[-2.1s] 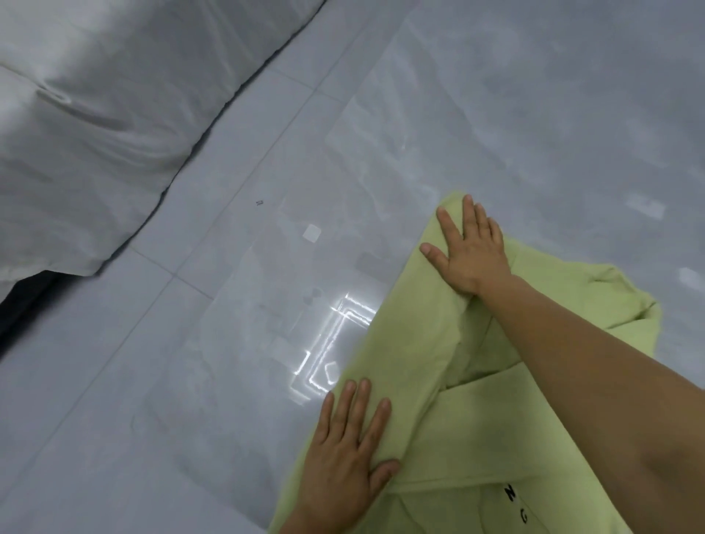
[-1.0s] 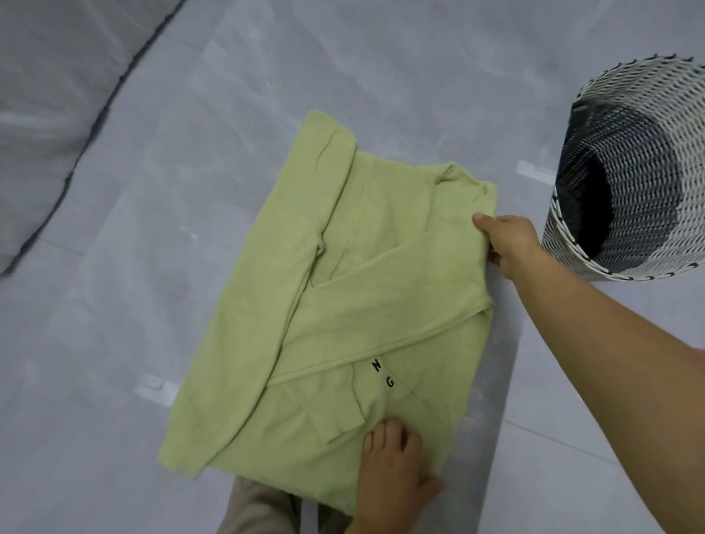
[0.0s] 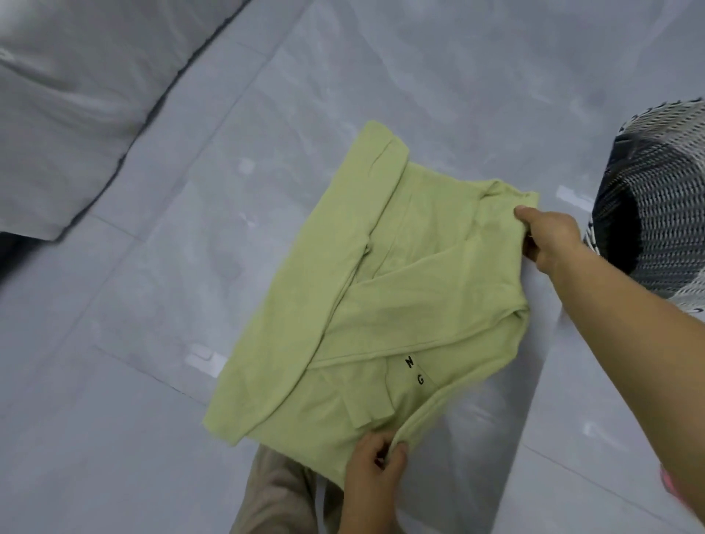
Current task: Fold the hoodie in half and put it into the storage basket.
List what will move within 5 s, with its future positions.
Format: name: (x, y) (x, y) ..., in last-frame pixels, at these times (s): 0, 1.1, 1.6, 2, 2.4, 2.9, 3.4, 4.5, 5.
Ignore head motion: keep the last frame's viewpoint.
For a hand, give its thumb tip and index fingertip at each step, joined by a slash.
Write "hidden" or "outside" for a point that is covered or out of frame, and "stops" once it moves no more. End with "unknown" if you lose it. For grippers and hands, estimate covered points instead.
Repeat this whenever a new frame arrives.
light green hoodie: (374, 303) (337, 300) (336, 293) (348, 289) (351, 285) (355, 296) (336, 311) (323, 301) (380, 238)
left hand: (413, 444)/(416, 441) (287, 388)/(293, 401) (315, 367)/(300, 357) (390, 295)/(379, 258) (372, 292)/(366, 256) (327, 336)/(329, 303) (235, 393)/(233, 400) (235, 346)/(237, 346) (334, 185)/(348, 175)
right hand: (513, 207)/(512, 218) (400, 163)/(413, 167) (405, 187)/(424, 158) (399, 193)/(423, 162) (393, 202)/(421, 172) (345, 325)/(369, 291) (334, 445)/(336, 451) (368, 423)/(360, 421) (457, 240)/(451, 232)

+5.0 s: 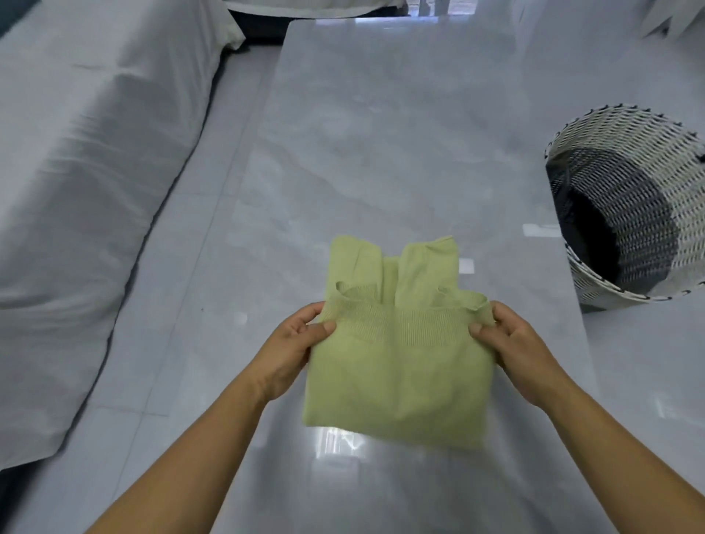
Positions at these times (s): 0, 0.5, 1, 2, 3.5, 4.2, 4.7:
light green hoodie: (399, 352) (395, 315) (397, 314) (395, 246) (387, 293) (384, 295) (390, 301)
left hand: (337, 320)/(346, 306) (346, 250)/(353, 250) (353, 246)/(338, 253) (337, 179)/(345, 184) (380, 261)/(370, 234) (332, 273)/(332, 292) (331, 275)/(335, 280)
right hand: (469, 325)/(459, 319) (442, 246)/(435, 243) (439, 239)/(449, 245) (454, 173)/(456, 181) (397, 249)/(407, 231) (427, 279)/(443, 302) (438, 289)/(447, 299)

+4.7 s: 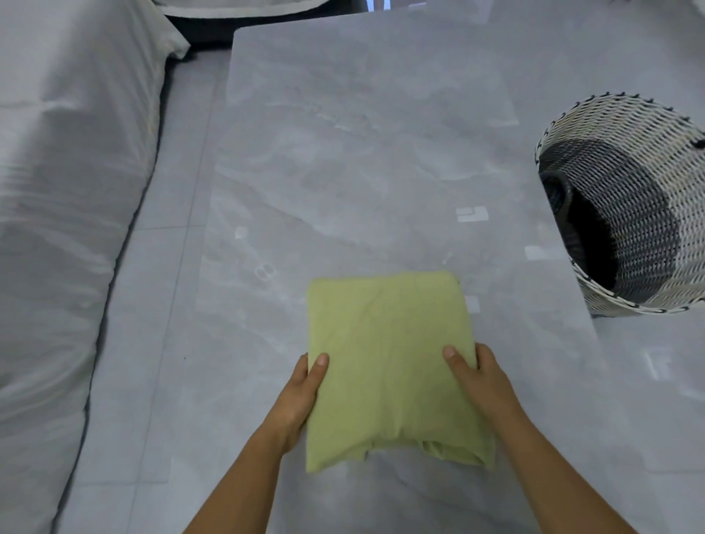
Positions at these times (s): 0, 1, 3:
light green hoodie: (394, 367) outside (543, 249)
left hand: (323, 350)/(329, 349) outside (509, 248)/(500, 239)
right hand: (446, 346)/(456, 349) outside (571, 269)/(581, 267)

